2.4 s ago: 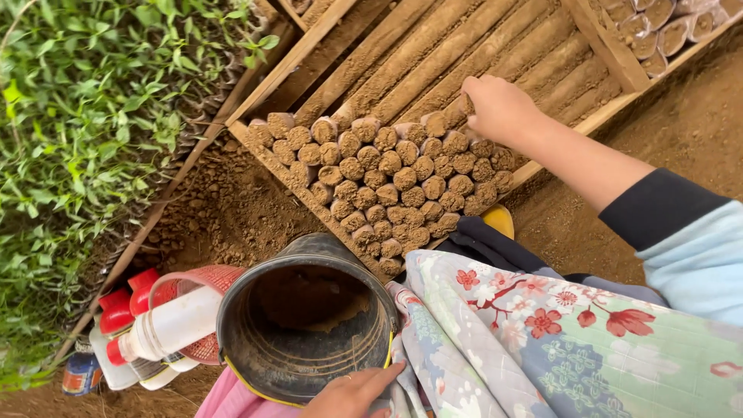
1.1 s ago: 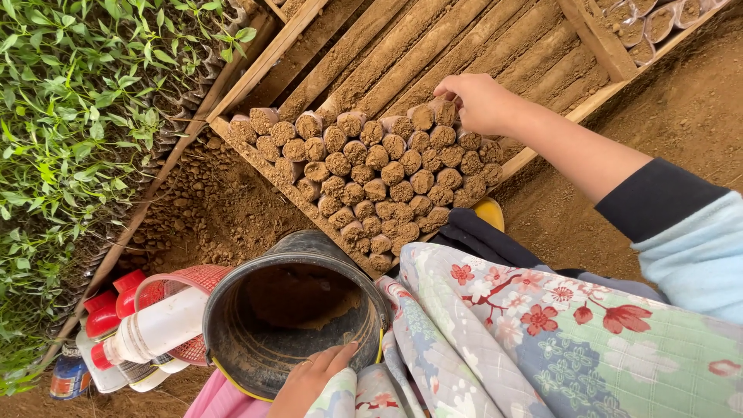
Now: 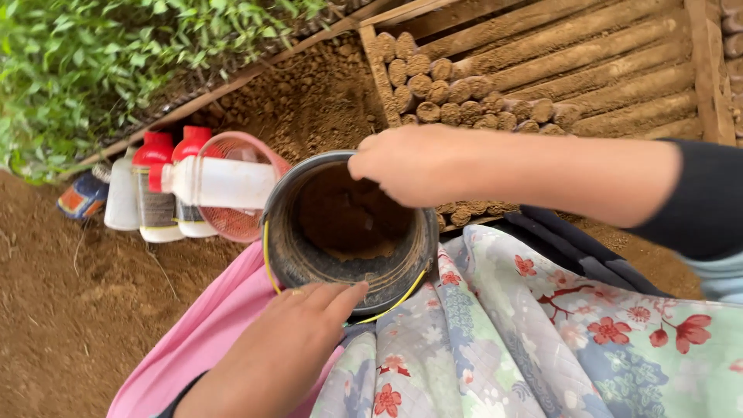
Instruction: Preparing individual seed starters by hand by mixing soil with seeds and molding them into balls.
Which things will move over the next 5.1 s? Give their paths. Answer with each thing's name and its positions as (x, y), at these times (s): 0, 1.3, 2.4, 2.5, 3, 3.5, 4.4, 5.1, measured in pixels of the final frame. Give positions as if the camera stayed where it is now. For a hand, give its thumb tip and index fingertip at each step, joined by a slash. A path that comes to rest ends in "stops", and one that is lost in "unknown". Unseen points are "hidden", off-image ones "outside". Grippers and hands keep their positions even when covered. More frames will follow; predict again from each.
black bucket with yellow handle: (349, 236) (272, 237) (297, 205) (284, 200) (305, 216) stops
small clear plastic seedling bag: hidden hidden hidden hidden hidden hidden (338, 165) (320, 152)
left hand: (329, 339)/(359, 283) (297, 256)/(303, 249) (294, 269)/(291, 258) (299, 268)/(297, 255) (425, 343)/(422, 306) (362, 256)/(367, 255) (309, 173)/(306, 139) (285, 146)/(284, 111)
right hand: (394, 182)/(371, 180) (353, 177)/(350, 168) (347, 96)/(340, 89) (334, 86)/(330, 77) (348, 159)/(335, 138) (346, 161)/(350, 154) (338, 166)/(324, 133) (347, 157)/(330, 123)

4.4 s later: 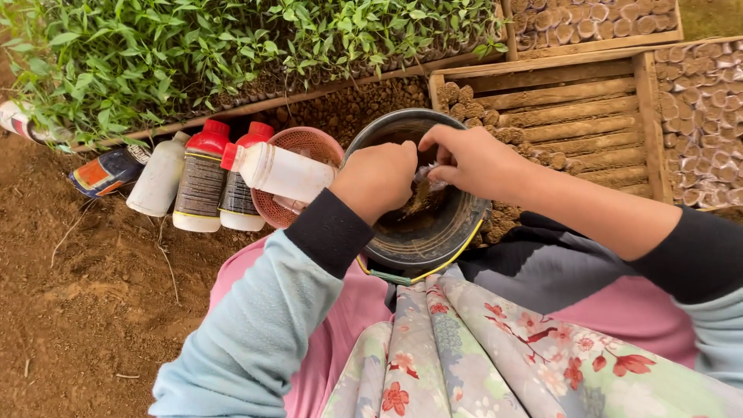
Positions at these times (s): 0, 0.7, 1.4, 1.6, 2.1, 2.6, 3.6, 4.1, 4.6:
small clear plastic seedling bag: (427, 176) (418, 163) (412, 168) (410, 166) (411, 159) (424, 161) (414, 147) (414, 155) (414, 160)
left hand: (400, 178)/(401, 153) (390, 152)/(397, 127) (393, 158)/(400, 131) (393, 156)/(399, 127) (386, 149)/(388, 110) (396, 150)/(408, 107) (399, 141)/(405, 121) (405, 146)/(416, 122) (398, 152)/(400, 145)
right hand: (432, 176)/(425, 150) (442, 170)/(434, 143) (425, 177)/(417, 168) (427, 171)/(420, 170) (423, 172)/(431, 162) (431, 164)/(434, 156) (426, 154)/(435, 133) (413, 166)/(420, 148) (425, 159)/(425, 158)

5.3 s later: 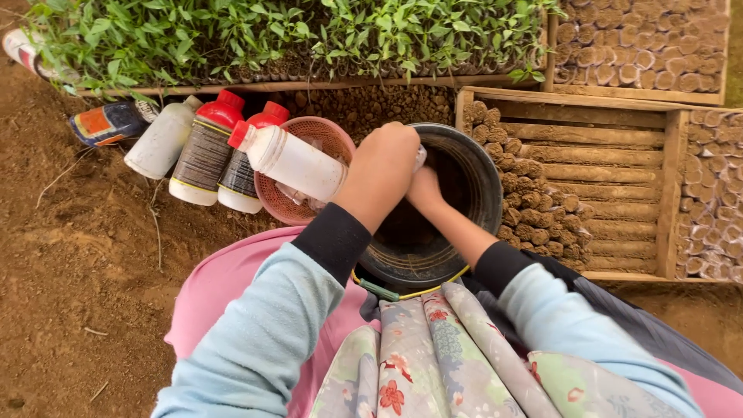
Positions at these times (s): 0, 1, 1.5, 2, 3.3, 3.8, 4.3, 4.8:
small clear plastic seedling bag: (419, 156) (435, 175) (438, 180) (438, 178) (442, 174) (440, 170) (438, 167) (446, 169)
left hand: (407, 154)/(403, 156) (429, 159)/(419, 168) (427, 165)/(419, 174) (430, 159)/(422, 167) (439, 175)/(430, 176) (428, 163)/(428, 161) (431, 165)/(436, 159) (434, 167)/(449, 154)
right hand: (395, 188)/(400, 177) (467, 189)/(459, 174) (457, 164)/(454, 149) (441, 172)/(441, 156) (439, 176)/(444, 166) (457, 170)/(445, 162) (459, 184)/(445, 177) (438, 220)/(436, 221)

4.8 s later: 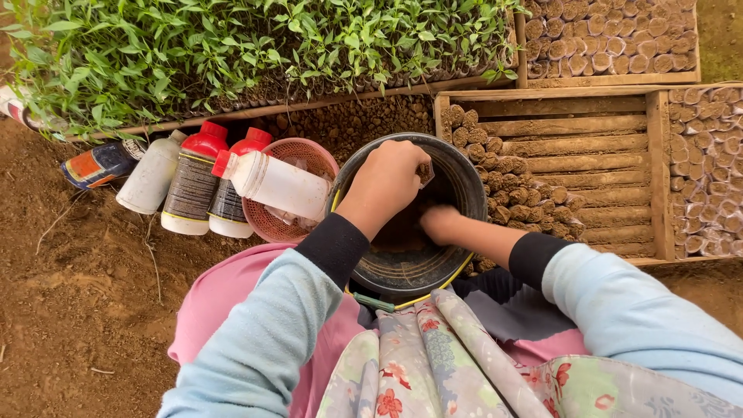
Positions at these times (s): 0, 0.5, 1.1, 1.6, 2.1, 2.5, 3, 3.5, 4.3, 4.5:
small clear plastic seedling bag: (425, 172) (420, 171) (413, 175) (409, 174) (411, 170) (414, 166) (409, 161) (415, 163) (416, 169) (417, 171)
left hand: (413, 171)/(426, 158) (410, 173)/(421, 157) (403, 179)/(409, 162) (399, 182)/(411, 170) (408, 180)/(423, 162) (411, 174)/(427, 155) (395, 167)/(409, 143) (405, 172)/(415, 145) (407, 179)/(420, 151) (414, 184)/(424, 155)
right hand: (431, 223)/(428, 225) (409, 237)/(404, 233) (429, 181)/(416, 159) (429, 181)/(412, 164) (415, 172)/(412, 158) (416, 167)/(412, 154) (423, 198)/(413, 182) (415, 223)/(412, 222) (457, 180)/(444, 170) (447, 174)/(433, 157)

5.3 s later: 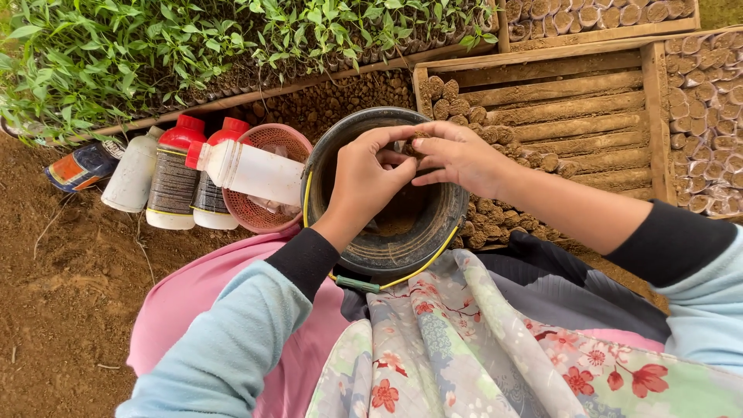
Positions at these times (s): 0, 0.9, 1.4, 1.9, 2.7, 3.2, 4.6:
small clear plastic seedling bag: (401, 156) (406, 164) (406, 166) (393, 155) (397, 155) (386, 154) (380, 176)
left hand: (410, 164)/(412, 131) (402, 192)/(399, 135) (409, 188)/(400, 133) (406, 172)/(393, 132) (416, 171)/(407, 134) (402, 177)/(395, 152) (391, 189)/(387, 181)
right hand: (418, 144)/(409, 136) (418, 164)/(405, 131) (421, 163)/(405, 153) (409, 148)/(391, 130) (387, 206)/(393, 197) (398, 186)/(413, 190) (444, 182)/(369, 148)

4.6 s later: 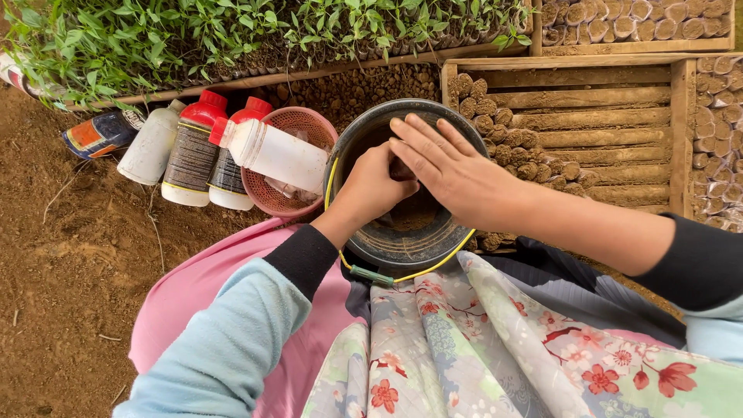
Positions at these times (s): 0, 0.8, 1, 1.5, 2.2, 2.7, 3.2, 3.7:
small clear plastic seedling bag: (402, 166) (406, 170) (409, 173) (423, 188) (571, 113) (526, 149) (518, 157) (518, 161)
left hand: (412, 181)/(407, 172) (413, 185)/(415, 169) (416, 189)/(418, 168) (415, 201)/(411, 152) (451, 239)/(466, 216) (470, 303)/(481, 290) (462, 308)/(463, 301) (458, 311)/(455, 313)
right hand: (467, 177)/(394, 136) (451, 178)/(395, 135) (446, 187)/(400, 138) (434, 206)/(415, 170) (567, 131)/(569, 111) (539, 160)/(537, 148) (531, 171)/(518, 153) (535, 174)/(513, 159)

